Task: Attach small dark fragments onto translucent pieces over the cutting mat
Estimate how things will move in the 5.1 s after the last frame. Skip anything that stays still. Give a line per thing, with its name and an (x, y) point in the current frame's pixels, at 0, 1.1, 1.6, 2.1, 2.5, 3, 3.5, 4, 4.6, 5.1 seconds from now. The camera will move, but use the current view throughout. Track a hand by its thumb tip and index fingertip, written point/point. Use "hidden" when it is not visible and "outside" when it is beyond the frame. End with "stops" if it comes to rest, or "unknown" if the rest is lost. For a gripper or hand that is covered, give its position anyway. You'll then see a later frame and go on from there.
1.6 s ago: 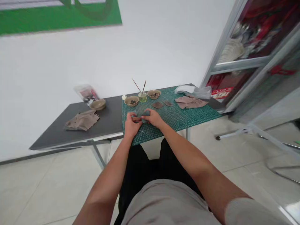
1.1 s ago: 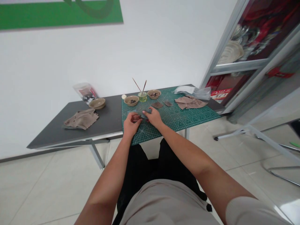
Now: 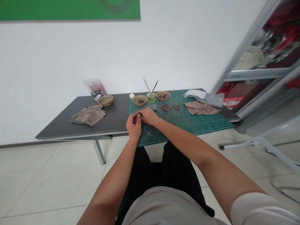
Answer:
gray translucent square piece: (140, 115) (151, 112) (148, 114) (147, 113) (147, 112) (149, 113) (148, 115) stops
left hand: (139, 116)/(138, 114) (146, 119)/(146, 117) (146, 119)/(145, 119) (146, 117)/(145, 117) (145, 116)/(143, 115) (145, 117)/(143, 115) (144, 118)/(144, 115) (143, 118)/(145, 117) (145, 119)/(146, 120) (147, 118)/(145, 121)
right hand: (139, 116)/(138, 112) (148, 115)/(149, 113) (147, 115)/(147, 119) (148, 115)/(147, 119) (148, 115)/(146, 117) (149, 114)/(149, 111) (147, 116)/(148, 115) stops

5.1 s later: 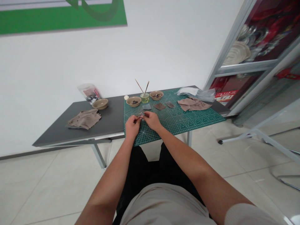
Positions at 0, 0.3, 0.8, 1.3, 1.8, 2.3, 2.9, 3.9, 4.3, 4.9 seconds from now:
gray translucent square piece: (142, 116) (143, 115) (144, 114) (142, 116) (142, 116) (142, 115) (141, 115) (135, 115) (136, 116) (137, 114)
small dark fragment: (140, 117) (140, 118) (139, 116) (139, 118) (140, 120) (139, 117) (137, 116) (130, 116) (131, 116) (133, 117)
left hand: (140, 118)/(139, 121) (140, 118)/(139, 121) (139, 118)/(139, 117) (139, 120)/(140, 116) (141, 121)/(140, 120) (139, 118)/(137, 116) (137, 119)/(137, 114) (130, 116)/(129, 114) (131, 115)/(131, 115) (136, 118)/(132, 114)
right hand: (141, 116)/(140, 117) (141, 116)/(142, 117) (142, 115)/(143, 113) (141, 116)/(144, 114) (141, 116)/(143, 115) (142, 114)/(144, 114) (142, 114)/(144, 112) (135, 116)/(135, 115) (134, 118)/(134, 115) (152, 93)/(157, 88)

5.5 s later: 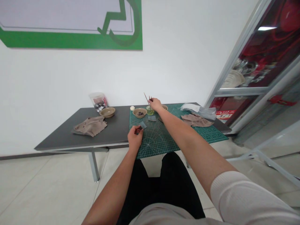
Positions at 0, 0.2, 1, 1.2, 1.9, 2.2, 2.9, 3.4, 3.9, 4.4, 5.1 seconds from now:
thick wooden brush: (151, 101) (151, 101) (164, 97) (167, 107) (157, 122) (157, 122) (161, 100) (159, 100) (158, 100) (154, 102) (154, 101)
right hand: (148, 101)/(149, 102) (151, 99)/(151, 99) (168, 92)/(168, 95) (167, 102)/(169, 105) (161, 116)/(162, 119) (160, 117)/(161, 119) (163, 95)/(164, 97) (161, 96)/(161, 98) (158, 96)/(158, 98) (152, 103)/(154, 103) (142, 131)/(144, 124)

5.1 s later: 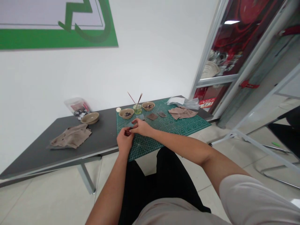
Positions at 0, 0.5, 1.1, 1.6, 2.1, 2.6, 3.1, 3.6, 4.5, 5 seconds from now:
small dark fragment: (129, 131) (154, 101) (150, 103) hidden hidden hidden hidden hidden hidden hidden
small dark fragment: hidden hidden hidden hidden hidden hidden hidden hidden (124, 116) (134, 130)
right hand: (130, 132)/(132, 124) (153, 104)/(154, 100) (151, 105)/(150, 101) (147, 106)/(148, 103) (142, 106)/(143, 104) (122, 116)/(122, 116) (121, 116)/(121, 117) (121, 116)/(122, 118) (124, 117)/(125, 115) (135, 131)/(137, 129)

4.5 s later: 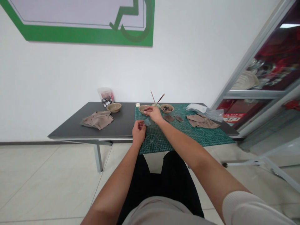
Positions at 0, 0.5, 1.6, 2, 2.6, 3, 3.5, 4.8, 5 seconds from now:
brownish-gray translucent piece: (179, 118) (179, 118) (179, 118) (179, 118) (182, 117) (174, 119) (161, 123) stops
small dark fragment: (144, 111) (151, 127) (149, 126) (150, 126) (150, 126) (153, 126) (156, 124) stops
left hand: (144, 125)/(144, 122) (151, 128)/(152, 126) (150, 127)/(150, 124) (150, 128)/(150, 125) (151, 128)/(149, 124) (154, 129)/(154, 127) (157, 126)/(157, 125) stops
right hand: (144, 113)/(145, 111) (152, 128)/(153, 126) (183, 121)/(187, 117) (178, 121)/(178, 115) (183, 118)/(183, 114) unknown

